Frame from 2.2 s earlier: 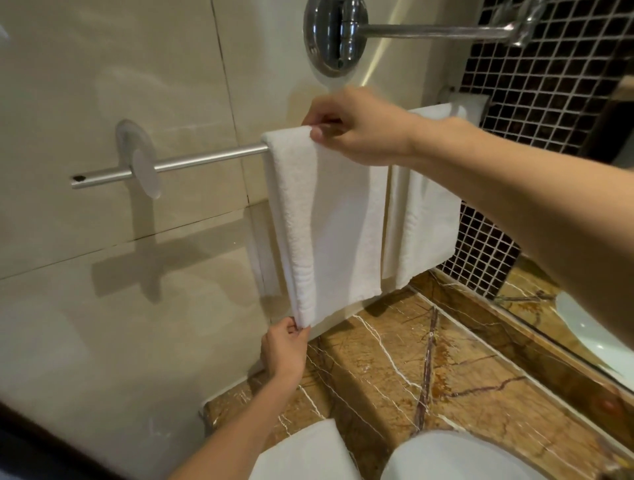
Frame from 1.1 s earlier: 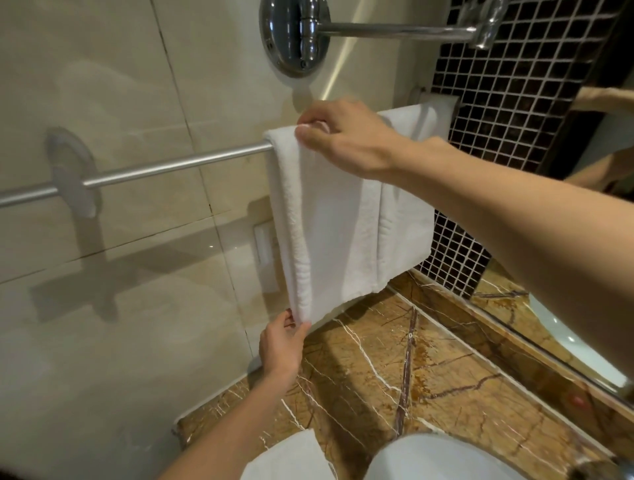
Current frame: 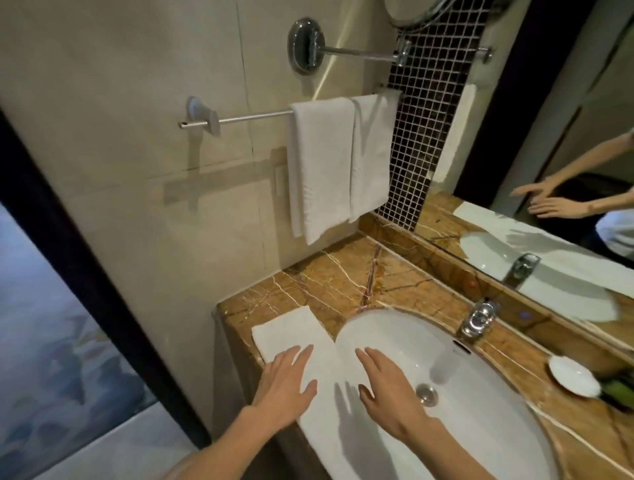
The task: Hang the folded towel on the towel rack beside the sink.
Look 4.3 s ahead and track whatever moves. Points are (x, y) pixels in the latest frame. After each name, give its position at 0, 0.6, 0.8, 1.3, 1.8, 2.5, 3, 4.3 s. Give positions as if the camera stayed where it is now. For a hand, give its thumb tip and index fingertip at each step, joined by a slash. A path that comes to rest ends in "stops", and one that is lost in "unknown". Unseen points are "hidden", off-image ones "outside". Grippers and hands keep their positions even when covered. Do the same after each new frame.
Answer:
white hand towel: (332, 406) (332, 406) (332, 406) (377, 478) (387, 468) (382, 455) (337, 341) (306, 59)
left hand: (318, 375)/(311, 339) (371, 476)/(347, 435) outside/(343, 448) (342, 478)/(332, 453) (337, 468)/(335, 444) (335, 385)/(330, 353) (297, 271)/(286, 226) outside
right hand: (357, 380)/(355, 344) (404, 474)/(398, 435) (401, 472)/(399, 440) (378, 434)/(382, 419) (377, 415)/(379, 423) (380, 379)/(373, 378) (374, 249)/(370, 227) outside

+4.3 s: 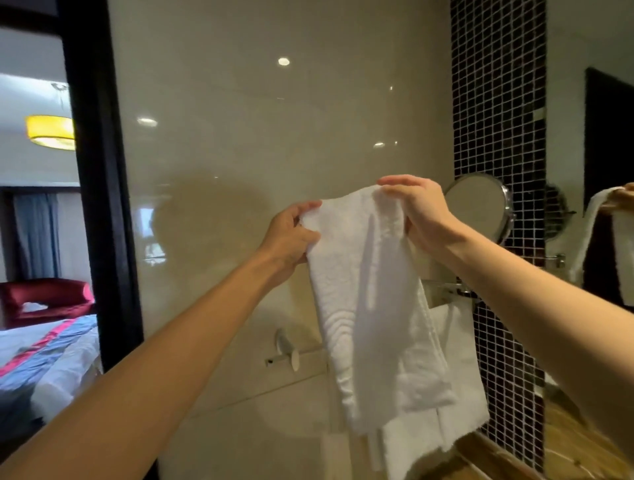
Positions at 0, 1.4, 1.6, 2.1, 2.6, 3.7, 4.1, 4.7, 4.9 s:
white hand towel: (374, 307) (354, 348) (350, 329) (336, 291) (322, 334) (328, 394) (330, 404) (330, 409) (336, 415)
left hand: (313, 242)/(322, 204) (311, 309)/(314, 274) (322, 294)/(313, 259) (313, 240)/(300, 209) (305, 279)/(297, 245) (301, 330)/(309, 324) (323, 336)/(321, 329) (329, 352)/(335, 343) (332, 385)/(337, 375)
right hand: (382, 194)/(376, 184) (373, 271)/(358, 263) (379, 263)/(362, 248) (368, 219)/(355, 200) (357, 253)/(342, 244) (358, 322)/(348, 317) (335, 335)/(332, 333) (331, 346)/(329, 340) (324, 348)/(320, 332)

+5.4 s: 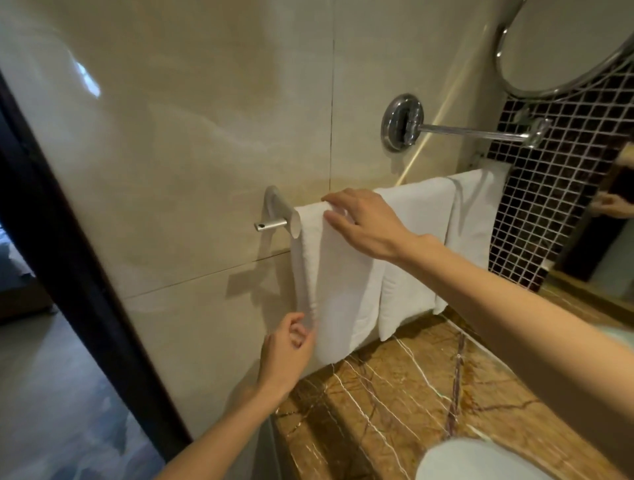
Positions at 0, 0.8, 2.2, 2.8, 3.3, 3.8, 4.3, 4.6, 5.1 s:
left hand: (315, 330)/(306, 316) (332, 359)/(324, 356) (320, 356)/(312, 355) (321, 358)/(316, 355) (318, 358)/(314, 354) (320, 371)/(317, 364) (319, 371)/(316, 370) (337, 361)/(313, 349) (325, 366)/(325, 369)
right hand: (327, 211)/(326, 199) (319, 195)/(339, 214) (321, 200)/(323, 202) (326, 204)/(331, 209) (377, 297)/(375, 281) (368, 333)/(365, 315) (385, 347)/(379, 346) (385, 347)/(379, 348) (382, 344)/(375, 344)

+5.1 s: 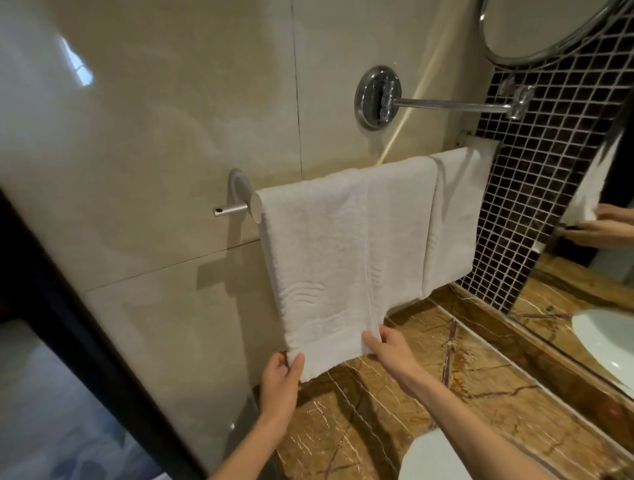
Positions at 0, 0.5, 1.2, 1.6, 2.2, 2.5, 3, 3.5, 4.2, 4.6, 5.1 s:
white hand towel: (319, 272) (311, 273) (312, 266) (314, 265) (312, 265) (313, 264) (317, 265) (318, 267) (316, 255) (319, 264) (314, 261)
left hand: (302, 357)/(302, 360) (297, 361)/(295, 361) (309, 367)/(305, 375) (356, 345)/(362, 348) (353, 350)/(359, 355) (358, 349)/(356, 354) (333, 350)/(340, 358) (305, 369)/(295, 366) (303, 341)/(302, 343) (302, 343)/(302, 350) (308, 345)/(293, 333)
right hand: (362, 333)/(355, 333) (353, 340)/(343, 333) (357, 346)/(360, 345) (353, 347)/(354, 351) (362, 353)/(353, 360) (360, 353)/(358, 360) (369, 354)/(362, 363) (384, 346)/(375, 360) (377, 310)/(370, 299) (303, 179)/(298, 168) (283, 177)/(304, 201)

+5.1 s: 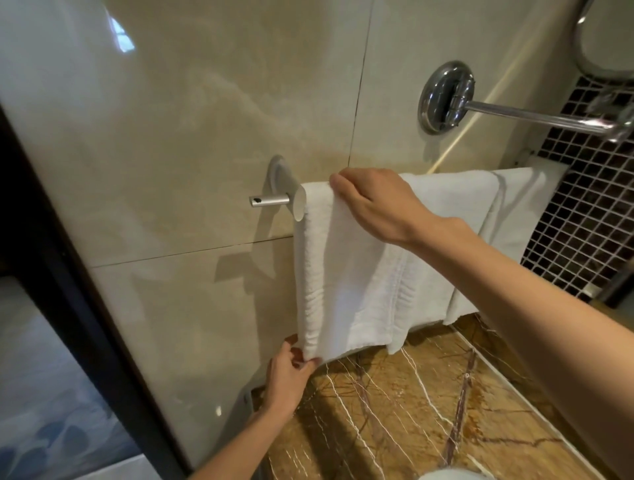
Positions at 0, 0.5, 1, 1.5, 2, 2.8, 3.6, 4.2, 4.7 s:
white hand towel: (434, 282) (434, 282) (434, 282) (434, 282) (434, 282) (439, 272) (440, 269) (440, 262) (437, 260)
left hand: (322, 358)/(307, 342) (319, 358)/(309, 359) (314, 353)/(305, 350) (248, 276)/(255, 276) (288, 136)/(302, 133) (402, 183)/(390, 187) (415, 191)/(396, 187) (484, 195)/(486, 176) (502, 194)/(516, 170)
right hand: (332, 172)/(352, 202) (323, 164)/(337, 190) (325, 175)/(344, 200) (328, 178)/(338, 196) (375, 178)/(377, 185) (450, 203)/(441, 167) (473, 207)/(456, 163) (527, 207)/(515, 166) (529, 214)/(525, 172)

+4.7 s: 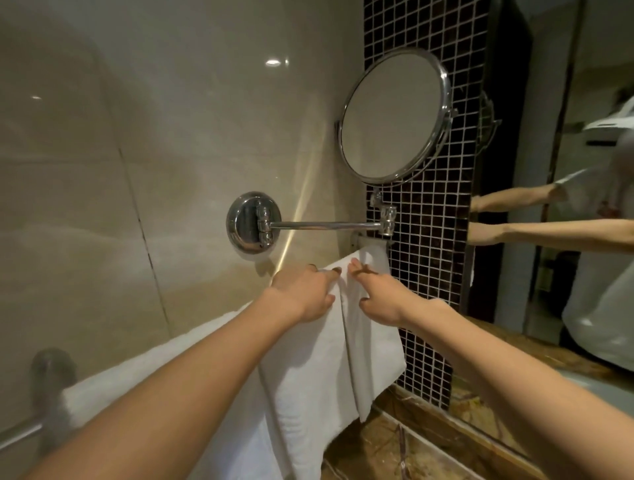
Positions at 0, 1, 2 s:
white hand towel: (203, 421) (205, 432) (205, 441)
white hand towel: (309, 371) (305, 391) (302, 405)
left hand: (335, 290)/(342, 262) (253, 317)/(231, 318) (246, 310)/(239, 295)
right hand: (366, 298)/(352, 260) (299, 318)/(263, 284) (282, 339)/(269, 281)

